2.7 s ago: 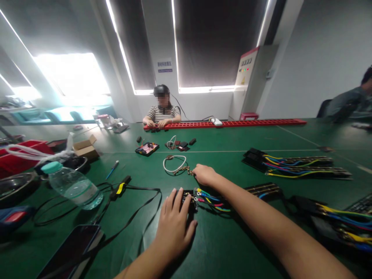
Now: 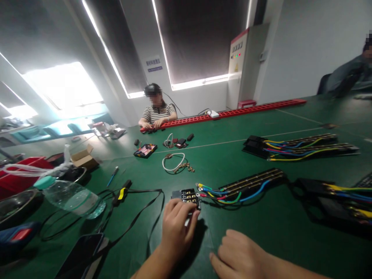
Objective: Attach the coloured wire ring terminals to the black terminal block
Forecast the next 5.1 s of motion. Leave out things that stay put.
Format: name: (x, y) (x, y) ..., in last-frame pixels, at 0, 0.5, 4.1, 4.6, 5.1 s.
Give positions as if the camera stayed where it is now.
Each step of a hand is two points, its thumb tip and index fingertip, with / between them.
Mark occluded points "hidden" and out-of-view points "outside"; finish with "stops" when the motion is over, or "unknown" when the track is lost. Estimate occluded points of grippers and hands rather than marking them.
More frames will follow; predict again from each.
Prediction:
left hand: (194, 211)/(196, 209) (195, 214)/(196, 211) (199, 225)/(198, 227) (194, 220)/(194, 219) (193, 220)/(195, 217)
right hand: (218, 259)/(213, 261) (210, 278)/outside unknown

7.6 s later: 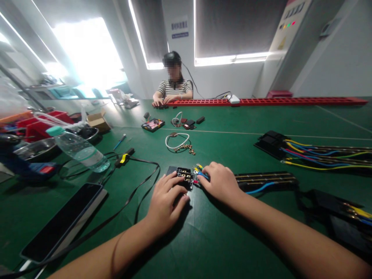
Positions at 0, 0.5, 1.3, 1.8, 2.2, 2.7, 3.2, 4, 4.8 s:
black terminal block: (182, 176) (182, 175) (182, 175) (183, 175) (182, 176) (181, 175) (189, 176) stops

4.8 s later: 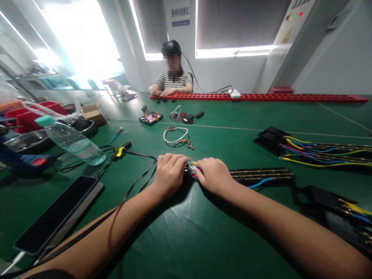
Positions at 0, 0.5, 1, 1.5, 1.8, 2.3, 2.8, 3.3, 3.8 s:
left hand: (186, 163)/(189, 160) (187, 164)/(189, 163) (188, 166)/(188, 165) (186, 165)/(188, 164) (187, 165)/(188, 164) (188, 166)/(191, 166) stops

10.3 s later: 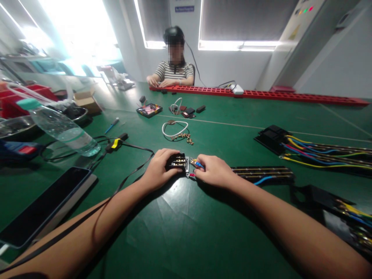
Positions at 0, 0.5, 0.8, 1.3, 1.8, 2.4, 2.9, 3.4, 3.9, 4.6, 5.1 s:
left hand: (181, 168)/(180, 154) (183, 171)/(183, 156) (182, 170)/(182, 153) (181, 170)/(178, 155) (181, 170)/(179, 154) (183, 172)/(182, 155) (184, 173)/(183, 156) (187, 175)/(186, 157) stops
right hand: (198, 170)/(201, 170) (197, 170)/(199, 169) (194, 162)/(199, 168) (195, 161)/(201, 170) (194, 160)/(200, 169) (194, 161)/(202, 170) (195, 161)/(203, 169) (195, 160)/(202, 166) (195, 160)/(203, 166) (194, 163)/(202, 167) (193, 163)/(202, 167)

